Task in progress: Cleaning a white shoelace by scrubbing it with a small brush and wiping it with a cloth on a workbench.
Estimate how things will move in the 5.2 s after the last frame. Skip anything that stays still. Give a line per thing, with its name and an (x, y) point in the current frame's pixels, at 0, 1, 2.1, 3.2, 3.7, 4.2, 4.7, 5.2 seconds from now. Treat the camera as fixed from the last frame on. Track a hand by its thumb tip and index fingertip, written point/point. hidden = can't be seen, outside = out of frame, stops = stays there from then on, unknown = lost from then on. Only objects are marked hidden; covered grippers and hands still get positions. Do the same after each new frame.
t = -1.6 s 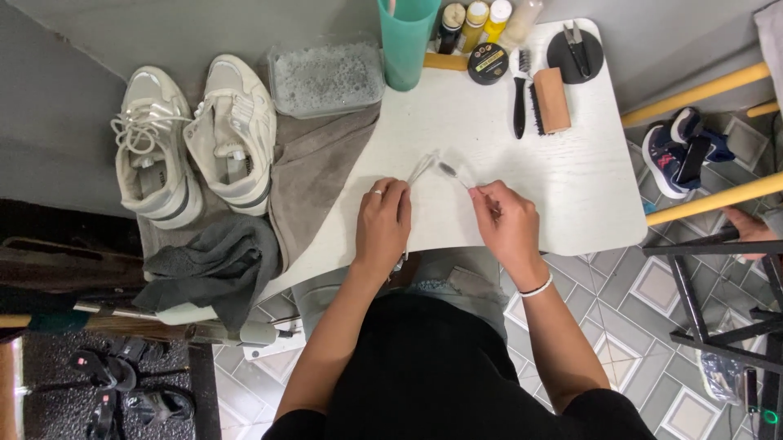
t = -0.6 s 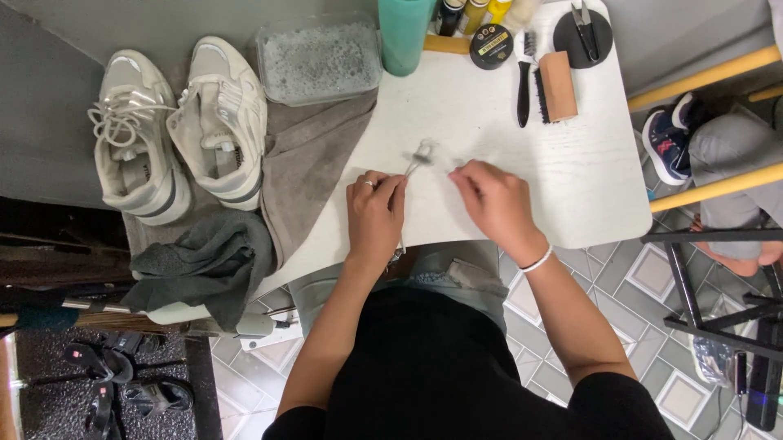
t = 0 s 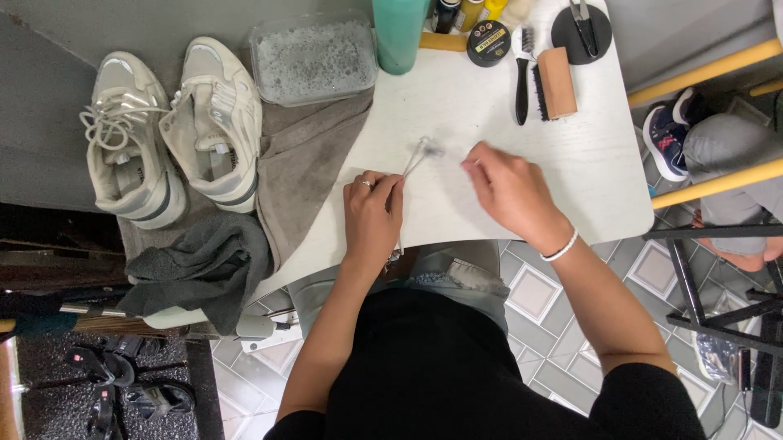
white shoelace: (414, 160) (412, 161) (409, 168) (403, 168) (402, 185) (405, 178) (408, 173) (411, 169)
small clear-handled toothbrush: (460, 160) (454, 158) (443, 170) (437, 190) (438, 187) (442, 184) (457, 168) (445, 178)
left hand: (401, 182)/(402, 180) (400, 181)/(401, 180) (397, 184)/(393, 157) (396, 178)/(396, 177) (410, 221)/(389, 210) (383, 206)/(386, 196) (402, 198)/(397, 184) (404, 186)/(402, 180)
right hand: (467, 167)/(472, 168) (466, 162)/(470, 169) (453, 175)/(457, 185) (446, 194)/(451, 209) (445, 193)/(450, 206) (448, 190)/(453, 203) (460, 174)/(468, 193) (455, 184)/(451, 183)

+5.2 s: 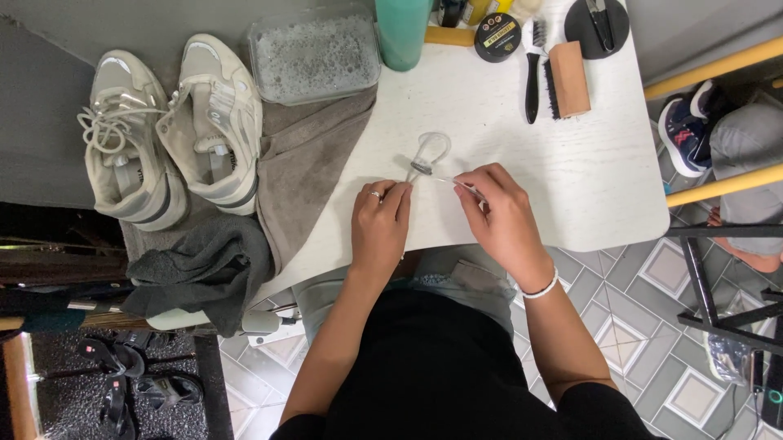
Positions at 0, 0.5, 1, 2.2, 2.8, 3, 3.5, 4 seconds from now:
small clear-handled toothbrush: (450, 181) (445, 186) (449, 183) (447, 186) (454, 184) (465, 181) (452, 186) (468, 172)
right hand: (461, 187)/(456, 186) (448, 197)/(446, 204) (451, 193)/(448, 202) (452, 197)/(451, 208) (459, 196)/(456, 205) (469, 193)/(467, 202) (458, 200)/(457, 208) (475, 184)/(471, 194)

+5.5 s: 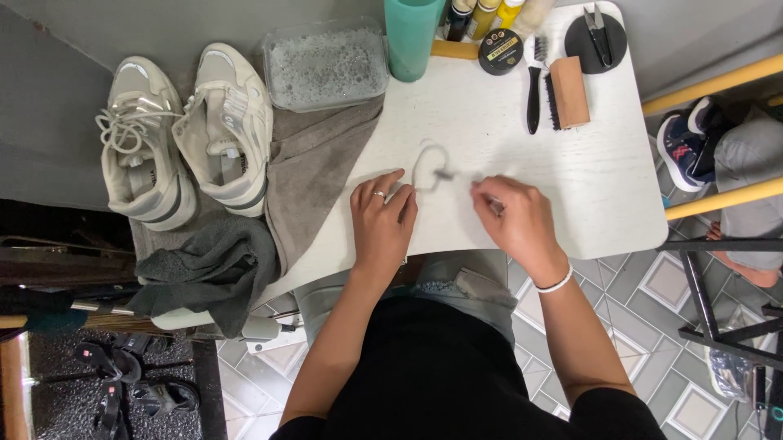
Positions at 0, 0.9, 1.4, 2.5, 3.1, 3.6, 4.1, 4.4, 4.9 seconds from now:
right hand: (478, 193)/(475, 202) (479, 192)/(476, 197) (474, 198)/(469, 200) (476, 196)/(470, 198) (477, 190)/(474, 194) (473, 198)/(468, 203) (481, 180)/(477, 182) (468, 195)/(466, 204) (469, 198)/(465, 208)

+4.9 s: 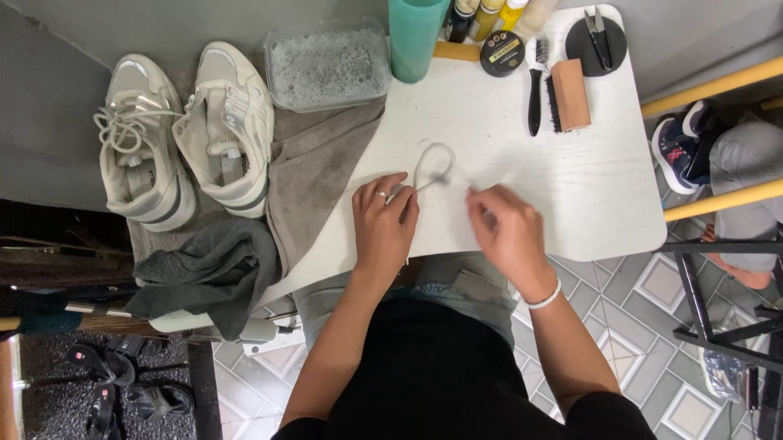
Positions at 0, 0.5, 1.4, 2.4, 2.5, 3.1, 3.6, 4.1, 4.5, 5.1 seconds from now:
small clear-handled toothbrush: (469, 188) (463, 192) hidden (454, 180) (443, 188) (459, 179) (447, 196) (450, 199) (466, 184) (449, 196)
right hand: (472, 201)/(468, 210) (466, 203)/(462, 207) (419, 97)/(400, 103) (466, 190)/(455, 191) (455, 196)/(446, 201) (466, 192)/(461, 197) (454, 210)/(448, 217) (458, 210)/(452, 216) (471, 194)/(467, 203) (453, 210)/(450, 217)

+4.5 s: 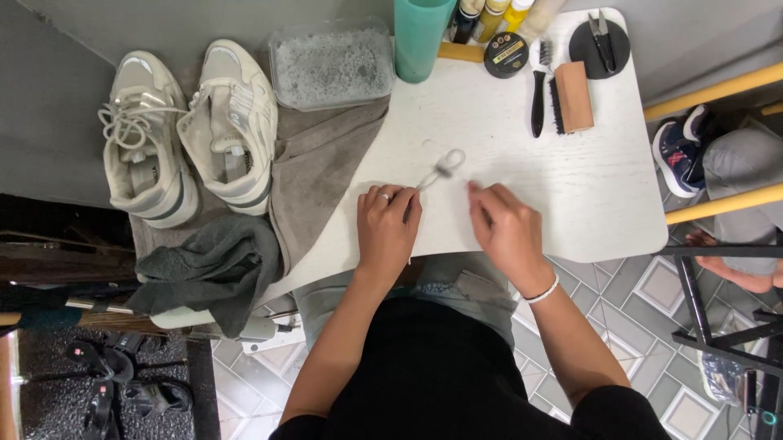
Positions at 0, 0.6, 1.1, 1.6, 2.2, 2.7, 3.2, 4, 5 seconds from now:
small clear-handled toothbrush: (469, 185) (452, 196) (480, 171) (458, 195) (458, 192) (467, 182) (477, 185) (458, 189) (471, 178)
right hand: (473, 195)/(469, 203) (456, 210)/(452, 217) (488, 183)/(480, 189) (465, 209)/(459, 212) (464, 207)/(457, 208) (474, 195)/(465, 200) (483, 196)/(476, 192) (465, 203)/(459, 208) (471, 194)/(468, 197)

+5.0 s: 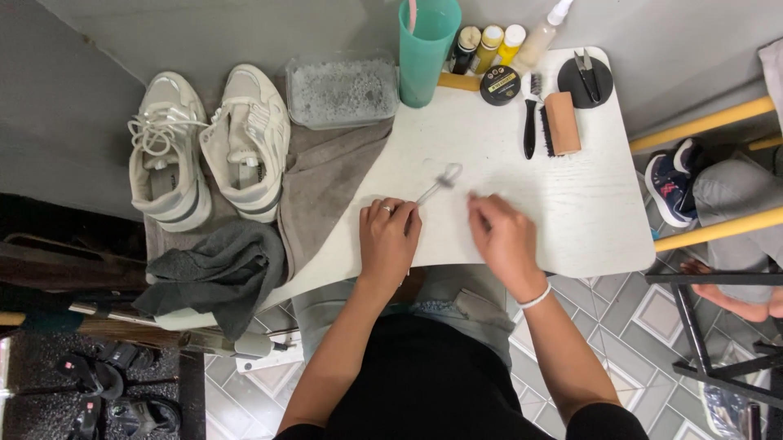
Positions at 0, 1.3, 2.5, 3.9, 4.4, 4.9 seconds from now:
small clear-handled toothbrush: (469, 194) (464, 197) (452, 209) (458, 201) (450, 212) (457, 212)
right hand: (468, 210)/(465, 212) (470, 207)/(464, 214) (455, 222)/(450, 225) (461, 215)/(458, 213) (455, 224)/(451, 230) (462, 224)/(457, 229)

